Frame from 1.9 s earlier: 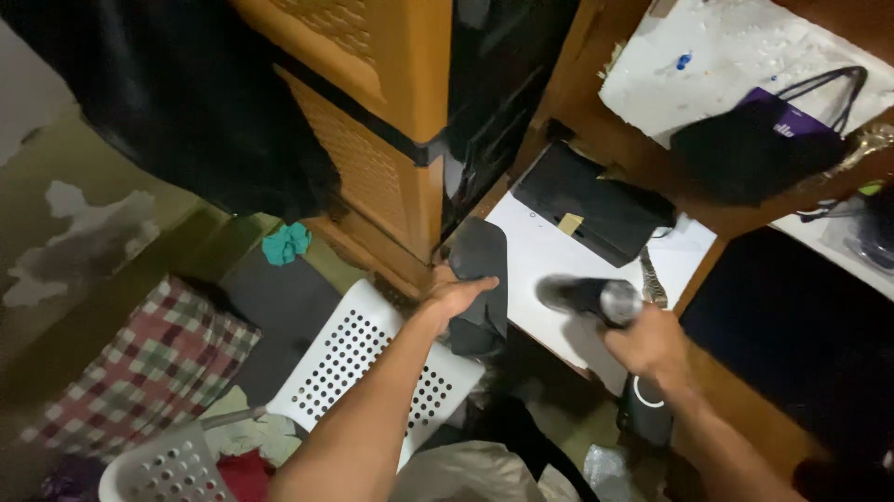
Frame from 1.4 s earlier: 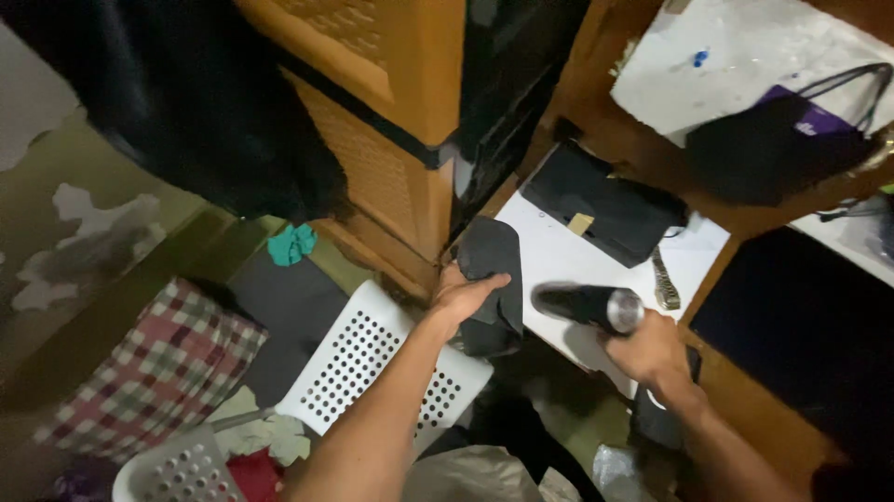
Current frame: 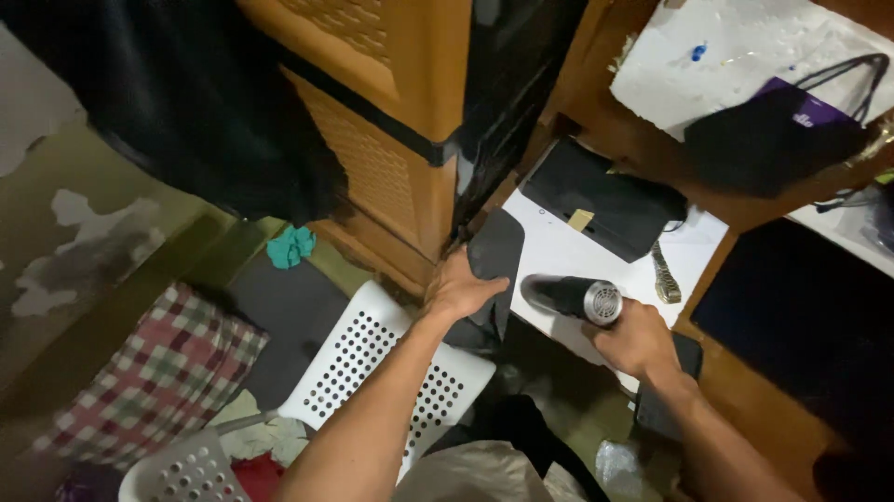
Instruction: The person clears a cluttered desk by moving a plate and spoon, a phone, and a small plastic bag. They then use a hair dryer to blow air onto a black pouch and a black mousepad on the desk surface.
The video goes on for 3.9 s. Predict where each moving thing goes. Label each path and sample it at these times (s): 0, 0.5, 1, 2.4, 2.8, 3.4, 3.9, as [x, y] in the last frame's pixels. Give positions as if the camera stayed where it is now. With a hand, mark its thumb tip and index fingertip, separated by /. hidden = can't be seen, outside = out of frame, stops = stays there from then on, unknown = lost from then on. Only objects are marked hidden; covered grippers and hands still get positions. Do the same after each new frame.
black and silver hair dryer: [578, 300] [589, 320] [521, 289] [612, 341] [647, 343] [665, 334] [663, 295]
black mousepad with mouse: [492, 272] [465, 294] [454, 291] [492, 264] [545, 246] [544, 265] [547, 266]
left hand: [506, 283]/[474, 248] [474, 299]/[441, 270] [453, 305]/[428, 281] [506, 276]/[464, 237] [556, 264]/[534, 214] [587, 304]/[571, 247] [533, 342]/[558, 293]
right hand: [587, 330]/[601, 316] [598, 351]/[617, 343] [525, 315]/[539, 301] [612, 375]/[637, 374] [636, 373]/[659, 384] [644, 358]/[657, 371] [633, 305]/[638, 324]

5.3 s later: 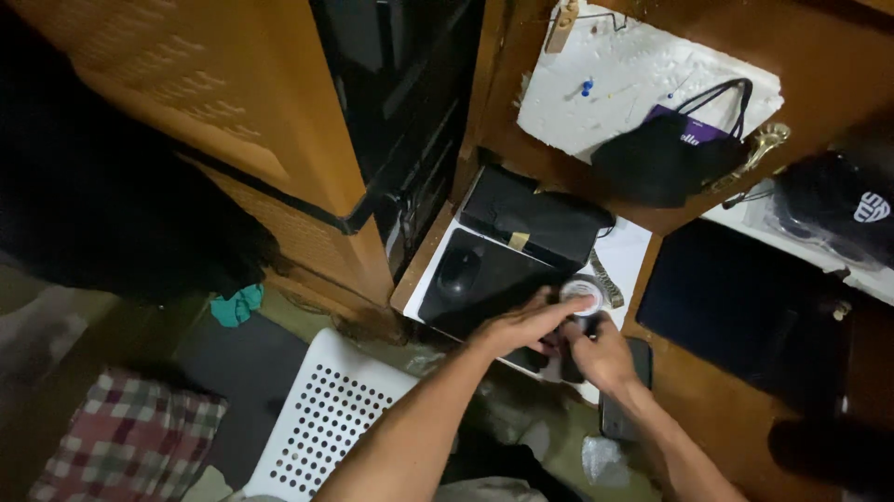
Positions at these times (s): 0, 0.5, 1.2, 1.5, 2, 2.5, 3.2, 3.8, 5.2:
black and silver hair dryer: [580, 301] [564, 289] [572, 272] [656, 281] outside outside [702, 303] [656, 297] [624, 377]
metal wristwatch: [608, 282] [617, 269] [659, 290] [819, 301] outside outside hidden hidden hidden
left hand: [583, 302]/[552, 289] [570, 311]/[523, 283] [580, 307]/[534, 261] [643, 315]/[617, 243] [862, 358]/[844, 257] outside [673, 354]/[664, 263] [615, 289]/[614, 249] [560, 377]/[567, 328]
right hand: [571, 324]/[594, 315] [619, 293]/[623, 274] [643, 301]/[648, 281] [772, 301]/[773, 280] outside outside [678, 336]/[670, 331] [667, 306]/[661, 332] [605, 405]/[631, 402]

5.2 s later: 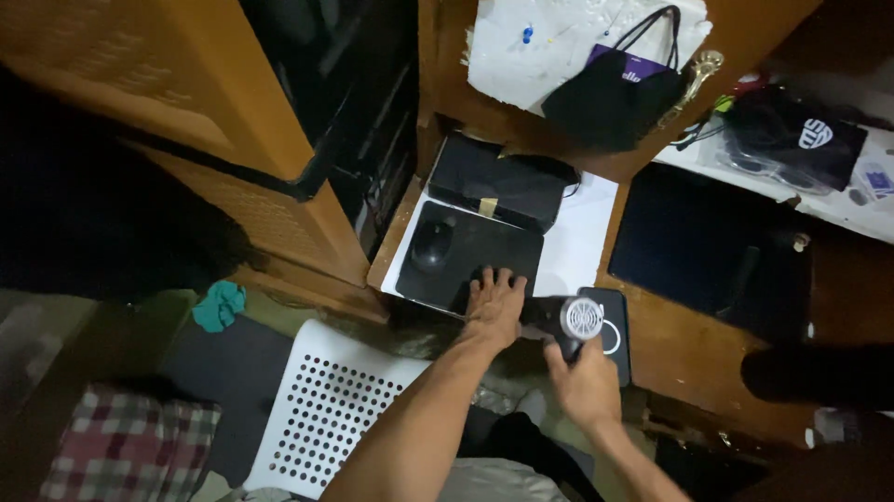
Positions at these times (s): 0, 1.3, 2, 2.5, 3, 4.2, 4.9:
black and silver hair dryer: [566, 319] [565, 281] [583, 228] [587, 207] [580, 207] [592, 268] [590, 287]
left hand: [513, 331]/[516, 284] [499, 332]/[519, 290] [498, 320]/[524, 268] [498, 323]/[520, 272] [497, 312]/[516, 266] [574, 202]/[536, 187] [585, 158]/[585, 170]
right hand: [549, 346]/[575, 342] [544, 304]/[573, 289] [559, 244]/[581, 239] [568, 223]/[572, 223] [561, 219]/[569, 226] [573, 293]/[577, 289] [572, 313]/[572, 311]

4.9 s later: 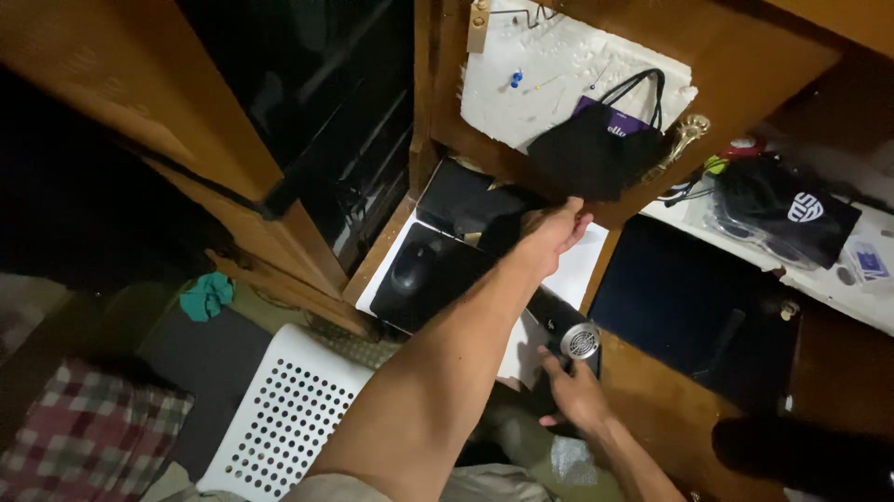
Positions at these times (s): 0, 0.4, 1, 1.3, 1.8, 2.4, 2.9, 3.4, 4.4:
black and silver hair dryer: [566, 329] [569, 330] [561, 334] [563, 325] [563, 313] [550, 370] [583, 409] [545, 405] [580, 424]
left hand: [581, 198]/[579, 209] [587, 197]/[581, 204] [582, 204]/[578, 216] [577, 193]/[572, 206] [487, 333]/[491, 302] [473, 383]/[491, 349] [470, 383]/[497, 359] [470, 399]/[505, 363] [465, 396]/[516, 362]
right hand: [543, 354]/[545, 349] [542, 352]/[549, 355] [534, 357]/[537, 363] [539, 350]/[551, 347] [537, 338]/[564, 338] [529, 401]/[552, 407] [557, 439]/[592, 449] [519, 436]/[543, 437] [553, 452]/[578, 455]

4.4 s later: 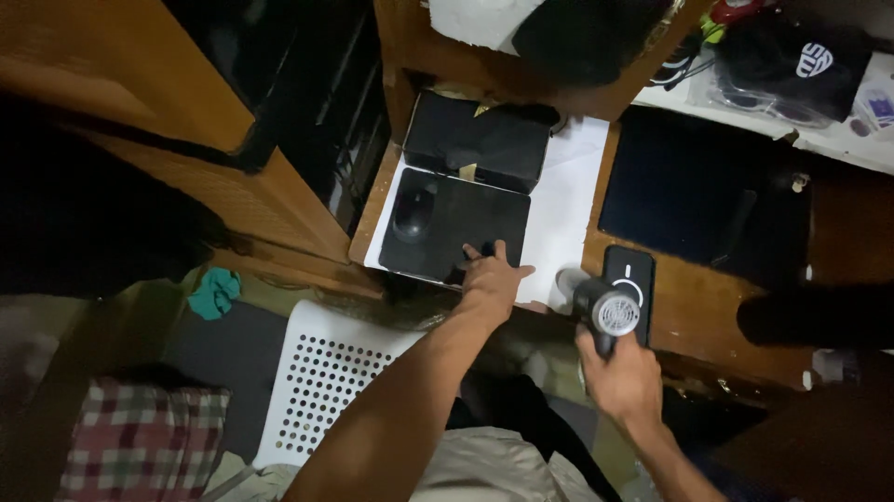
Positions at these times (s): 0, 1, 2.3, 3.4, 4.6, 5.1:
black and silver hair dryer: [601, 305] [603, 232] [630, 195] [598, 195] [608, 138] [592, 157]
left hand: [489, 311]/[530, 271] [493, 255]/[495, 246] [555, 276]/[559, 260] [493, 267]/[489, 223] [468, 274]/[482, 222] [474, 260]/[487, 219]
right hand: [579, 334]/[605, 335] [583, 259]/[614, 258] [628, 203]/[639, 229] [584, 214]/[604, 212] [600, 141]/[618, 154] [584, 179]/[599, 184]

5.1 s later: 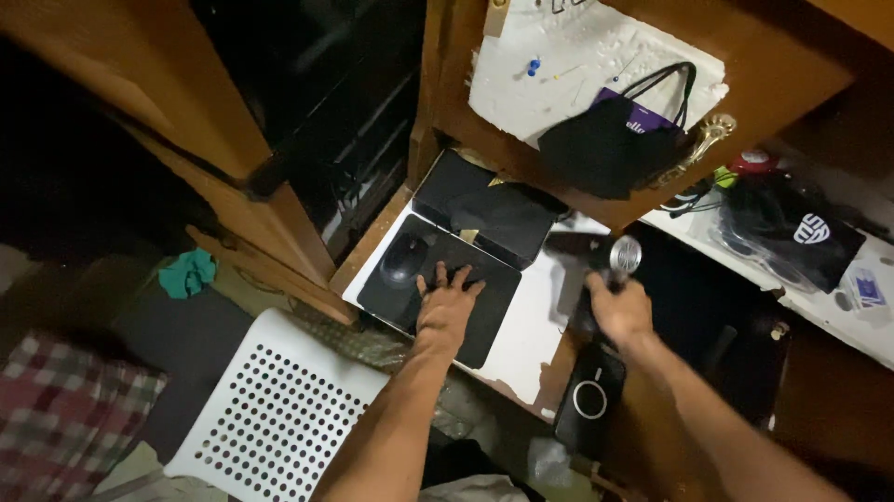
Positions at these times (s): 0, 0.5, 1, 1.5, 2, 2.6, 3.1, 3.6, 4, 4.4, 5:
black and silver hair dryer: [603, 255] [618, 273] [614, 270] [572, 314] [569, 353] [542, 393] [569, 414] [632, 393] [690, 414] [735, 438] [655, 401]
black phone with white ring: [590, 399] [590, 399] [590, 399] [590, 399] [590, 399] [590, 399] [590, 399] [590, 399] [590, 399] [597, 437] [517, 362]
left hand: [457, 319]/[482, 280] [453, 329]/[479, 284] [452, 328]/[479, 283] [450, 330]/[481, 286] [465, 342]/[481, 289] [448, 363]/[487, 308] [443, 359]/[486, 307] [453, 344]/[484, 310] [503, 383]/[526, 355] [562, 441]/[558, 432] [490, 362]/[496, 331]
right hand: [591, 275]/[603, 283] [596, 297]/[617, 314] [588, 288]/[607, 305] [557, 352]/[571, 346] [546, 391]/[571, 395] [526, 436]/[552, 432] [545, 452]/[570, 460] [610, 417]/[636, 425] [689, 446]/[710, 441] [746, 471]/[762, 460] [654, 433]/[677, 419]

